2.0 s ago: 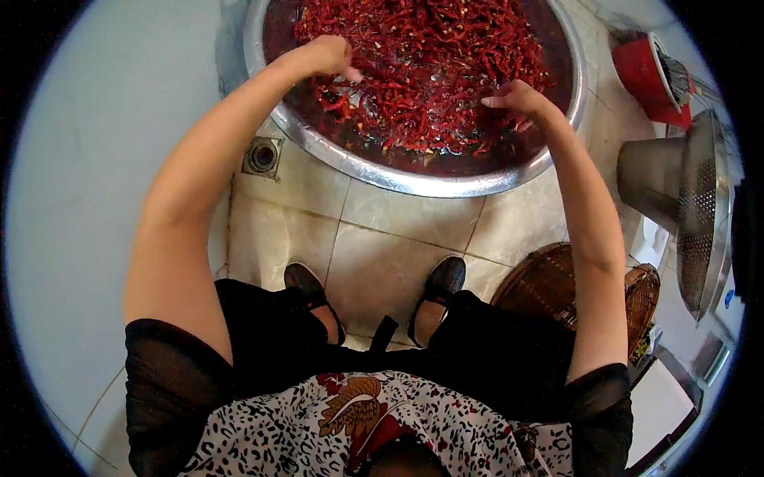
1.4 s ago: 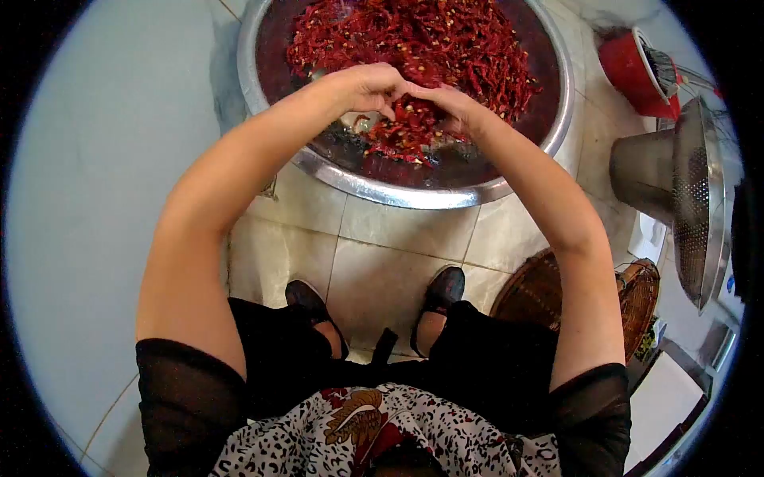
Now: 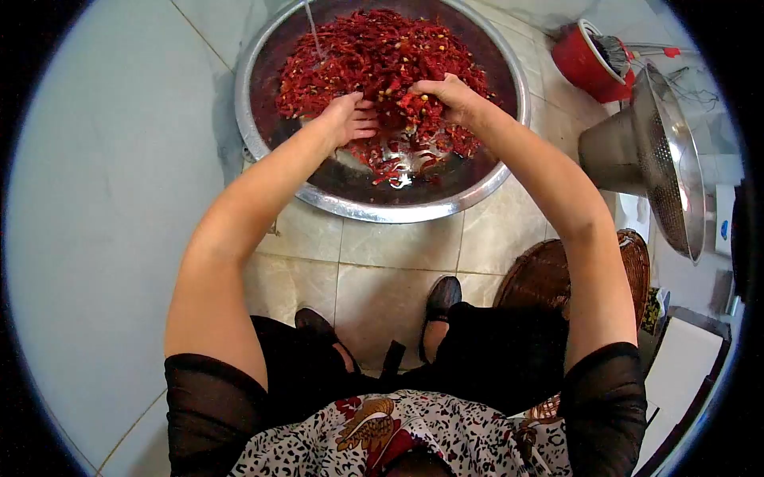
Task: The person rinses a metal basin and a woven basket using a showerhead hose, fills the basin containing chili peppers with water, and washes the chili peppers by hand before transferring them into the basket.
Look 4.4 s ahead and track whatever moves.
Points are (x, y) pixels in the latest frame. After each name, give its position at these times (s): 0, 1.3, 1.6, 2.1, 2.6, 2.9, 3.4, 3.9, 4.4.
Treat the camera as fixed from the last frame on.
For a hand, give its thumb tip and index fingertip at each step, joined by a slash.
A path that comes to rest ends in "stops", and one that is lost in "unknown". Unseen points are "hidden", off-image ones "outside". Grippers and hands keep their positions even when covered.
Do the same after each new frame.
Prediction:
handful of red chili peppers: (403, 105) (565, 92) (678, 255) (616, 316) (609, 311) stops
pile of loose red chili peppers: (376, 66) (376, 66) (376, 66) (376, 66) (390, 81) (387, 81) (381, 74) (380, 83) (377, 90)
left hand: (362, 92)/(375, 105) (380, 119)/(394, 136) (370, 117)/(384, 133) (379, 125)/(383, 137) (360, 158)/(369, 132) (380, 148)/(389, 129) (379, 154)/(379, 119) (378, 143)/(381, 115) (366, 134)/(339, 99)
right hand: (413, 89)/(410, 85) (572, 101)/(558, 86) (680, 253)/(667, 244) (626, 312)/(624, 314) (653, 239)/(652, 241) (529, 132)/(529, 127) (388, 168)/(394, 145) (399, 153)/(399, 129) (403, 148)/(436, 108)

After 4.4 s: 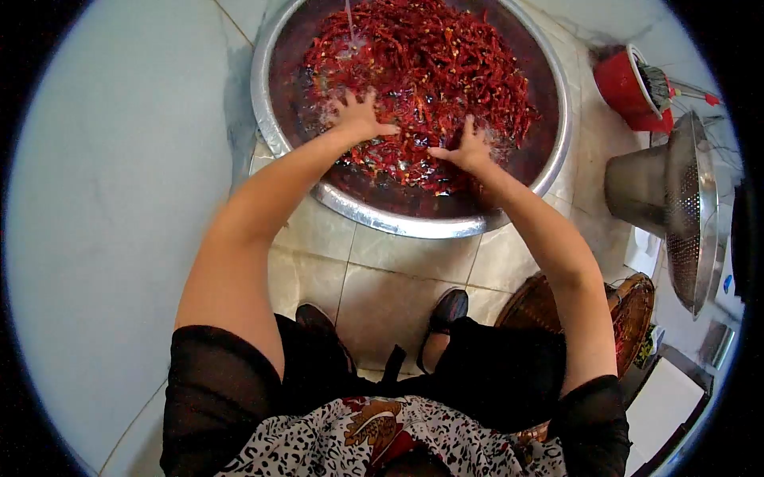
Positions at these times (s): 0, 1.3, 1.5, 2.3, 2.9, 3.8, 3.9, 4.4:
handful of red chili peppers: hidden (415, 146) (437, 114) (420, 147) (455, 133) (456, 113) (463, 108) (476, 96)
pile of loose red chili peppers: (415, 86) (445, 89) stops
left hand: (396, 133)/(369, 89) (426, 150)/(408, 108) (427, 132)/(421, 72) (428, 118)/(399, 108) (399, 52)/(408, 76) (439, 48)/(465, 78) (448, 50)/(467, 71) (466, 41)/(472, 58)
right hand: (434, 154)/(474, 115) (431, 117)/(421, 129) (455, 111)/(447, 102) (444, 115)/(451, 120) (468, 113)/(449, 109) (468, 95)/(457, 89) (470, 88)/(458, 83) (484, 77)/(469, 71)

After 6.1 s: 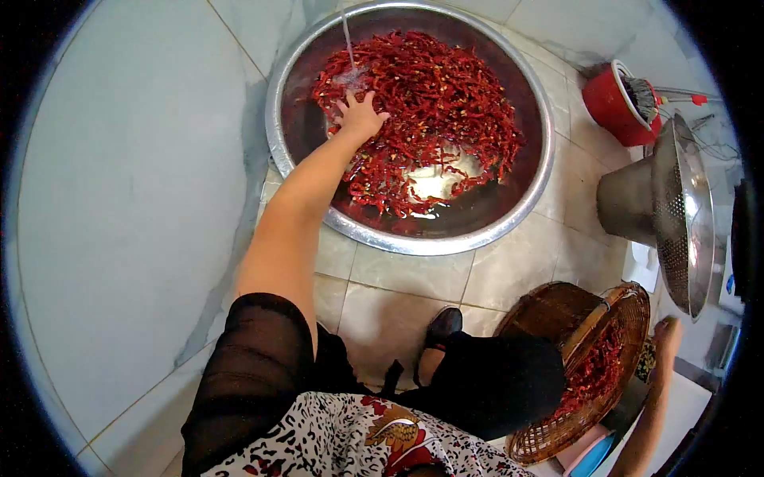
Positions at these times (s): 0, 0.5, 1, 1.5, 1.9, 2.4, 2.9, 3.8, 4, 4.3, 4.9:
pile of loose red chili peppers: (418, 113) (413, 116) (415, 118) (418, 118) (413, 123) (414, 128) (419, 124) (414, 128) stops
left hand: (385, 115)/(375, 92) (417, 132)/(410, 122) (373, 144)/(383, 126) (394, 158)/(398, 133) (373, 122)/(363, 91) (375, 138)/(372, 121) (406, 146)/(383, 119) (404, 155)/(387, 138) (408, 174)/(402, 155) (415, 171)/(407, 151) (365, 151)/(353, 117)
right hand: (663, 323)/(664, 326) (480, 131)/(493, 121) (447, 171)/(443, 151) (418, 173)/(430, 141) (470, 128)/(478, 117) (452, 170)/(448, 151) (440, 174)/(450, 140) (449, 170)/(444, 144) (423, 156)/(425, 129) (441, 137)/(449, 120) (437, 189)/(450, 140)

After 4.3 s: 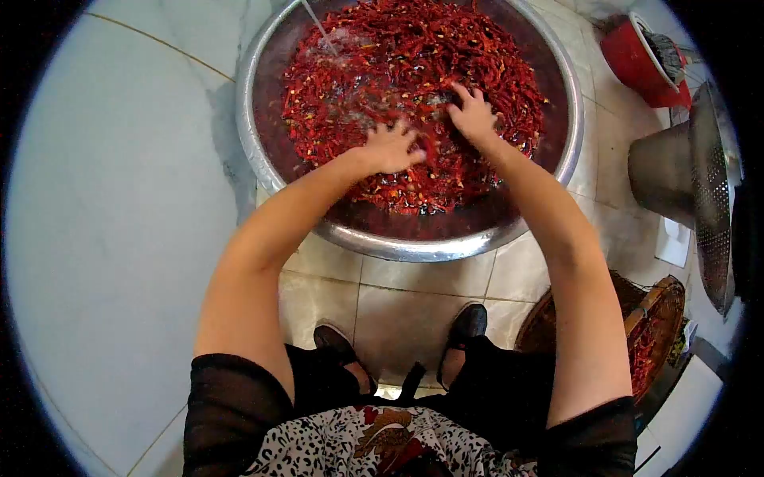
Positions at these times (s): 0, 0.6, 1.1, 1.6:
pile of loose red chili peppers: (413, 103) (411, 106) (414, 110) (413, 120)
left hand: (420, 154)/(409, 129) (359, 135)/(339, 97) (411, 82)/(391, 71) (332, 142)/(351, 117)
right hand: (448, 107)/(455, 86) (449, 174)/(459, 111) (423, 111)/(424, 80) (479, 163)/(464, 131)

